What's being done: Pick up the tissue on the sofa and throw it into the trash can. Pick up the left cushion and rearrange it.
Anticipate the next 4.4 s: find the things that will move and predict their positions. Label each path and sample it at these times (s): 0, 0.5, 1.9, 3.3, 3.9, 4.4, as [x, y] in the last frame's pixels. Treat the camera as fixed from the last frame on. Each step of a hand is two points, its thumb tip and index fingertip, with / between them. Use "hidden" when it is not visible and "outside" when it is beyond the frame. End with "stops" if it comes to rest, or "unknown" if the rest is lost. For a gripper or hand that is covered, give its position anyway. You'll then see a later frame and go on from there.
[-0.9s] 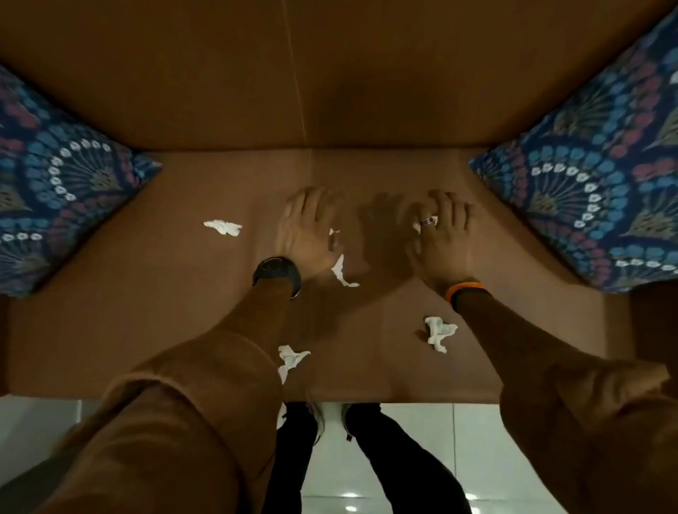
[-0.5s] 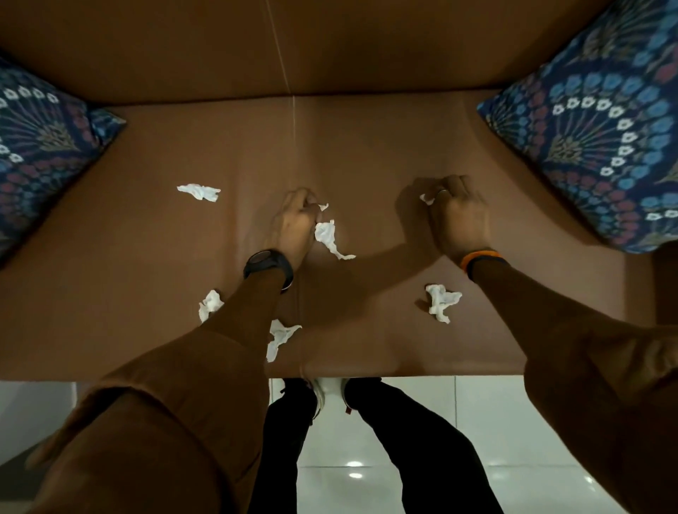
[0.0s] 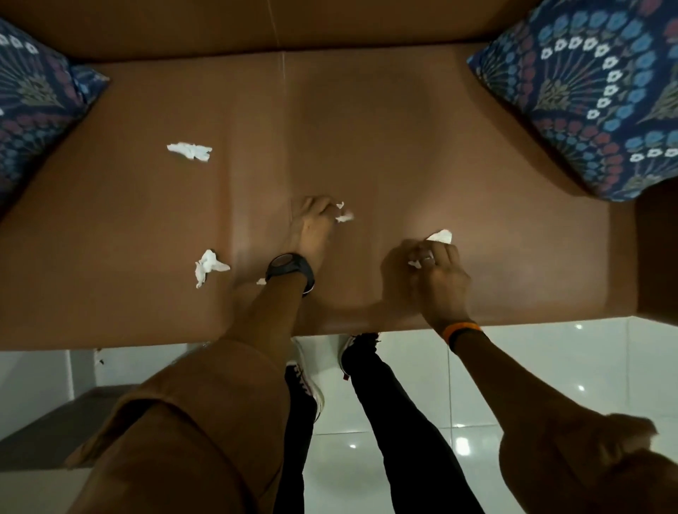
crumpled white tissue: [344, 217] [251, 295] hidden hidden hidden hidden
crumpled white tissue: [440, 237] [284, 283] hidden hidden hidden hidden
crumpled white tissue: [262, 281] [240, 332] hidden hidden hidden hidden
crumpled white tissue: [209, 266] [209, 266] [223, 267] hidden hidden hidden
blue floral cushion: [37, 106] [37, 106] [37, 106] [37, 106] [37, 106] outside
left hand: [324, 225]/[336, 217] [239, 301]/[250, 295] [215, 272]/[219, 260] [184, 390]/[176, 379] [3, 342]/outside outside
right hand: [422, 282]/[419, 267] [292, 320]/[287, 309] [277, 290]/[262, 286] [184, 394]/[184, 385] [3, 342]/outside outside

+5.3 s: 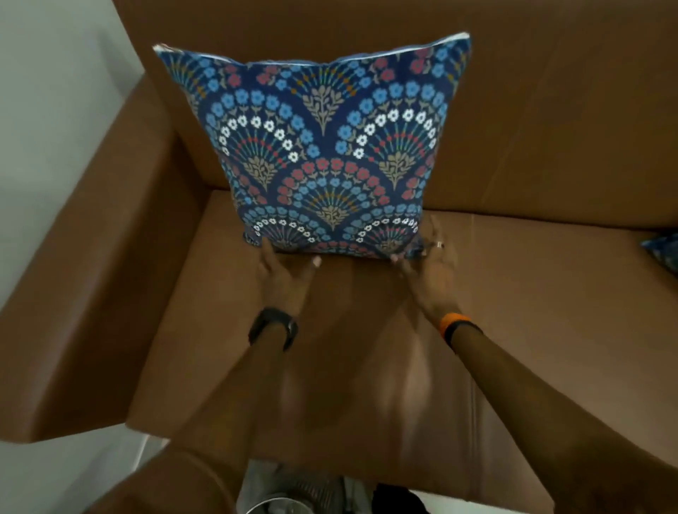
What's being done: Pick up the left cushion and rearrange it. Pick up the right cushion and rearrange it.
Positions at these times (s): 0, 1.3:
blue floral cushion: [664, 250] outside
left hand: [320, 257]/[264, 232] outside
right hand: [392, 255]/[430, 221] outside

